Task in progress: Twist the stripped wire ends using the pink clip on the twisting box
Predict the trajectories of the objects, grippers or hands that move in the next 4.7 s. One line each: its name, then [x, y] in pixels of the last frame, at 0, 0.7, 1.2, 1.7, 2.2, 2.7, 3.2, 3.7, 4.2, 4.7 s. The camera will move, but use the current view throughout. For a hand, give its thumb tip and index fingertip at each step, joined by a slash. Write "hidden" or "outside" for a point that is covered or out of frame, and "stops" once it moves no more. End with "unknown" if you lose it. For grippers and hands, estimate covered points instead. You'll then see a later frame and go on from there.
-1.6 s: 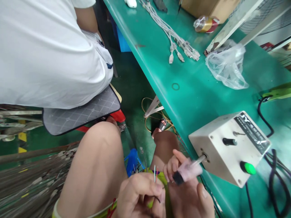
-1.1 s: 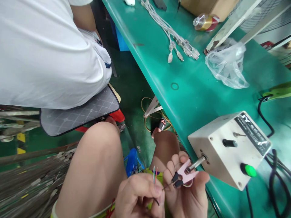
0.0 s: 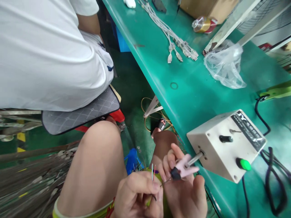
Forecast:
grey cable with stripped wire ends: [154, 187] [158, 180] [154, 186] [153, 186] [157, 181] [152, 185] [153, 181] [153, 175] [158, 176] [159, 178]
left hand: [153, 189]/[155, 196] [160, 185]/[160, 188] [158, 191]/[157, 194] [154, 189]/[156, 194] [160, 182]/[159, 187] [155, 186]/[154, 195] [156, 185]/[155, 192] [153, 177]/[153, 182] [161, 177]/[160, 181] [160, 180]/[162, 185]
right hand: [205, 175]/[173, 148] [201, 165]/[181, 154] [193, 182]/[172, 154] [200, 171]/[183, 158] [221, 190]/[177, 148] [205, 174]/[175, 151] [201, 169]/[176, 153] [193, 162]/[176, 155] [193, 166]/[177, 156] [191, 172]/[169, 157]

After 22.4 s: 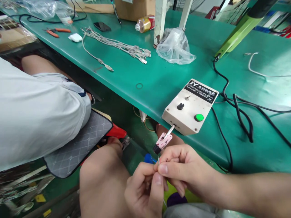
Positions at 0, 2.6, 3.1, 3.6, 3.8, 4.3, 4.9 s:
grey cable with stripped wire ends: [158, 167] [152, 169] [165, 209] [148, 176] [165, 179] [157, 175] [154, 175]
left hand: [156, 170]/[162, 182] outside/[141, 207] [160, 208]/[158, 200] [147, 177]/[156, 178] [165, 174]/[168, 177] [153, 175]/[158, 176] [155, 171]/[157, 177]
right hand: [157, 170]/[160, 175] [146, 193]/[143, 199] outside [173, 193]/[176, 200] [173, 187]/[170, 175] [159, 179]/[160, 175] [163, 170]/[166, 169]

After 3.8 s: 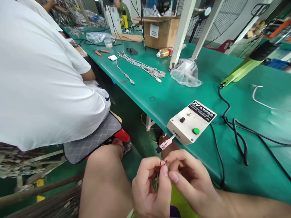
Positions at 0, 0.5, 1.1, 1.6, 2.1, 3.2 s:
grey cable with stripped wire ends: [162, 166] [156, 166] [155, 166] [149, 161] [150, 158] [156, 169]
left hand: [163, 162]/[165, 167] [154, 165]/[156, 170] [156, 162]/[156, 170] [151, 154]/[150, 163] [152, 153]/[152, 160] [156, 167]/[157, 169]
right hand: [168, 173]/[166, 163] [158, 168]/[159, 166] [162, 161]/[164, 164] [169, 140]/[160, 138] [167, 138]/[158, 140] [160, 161]/[160, 164]

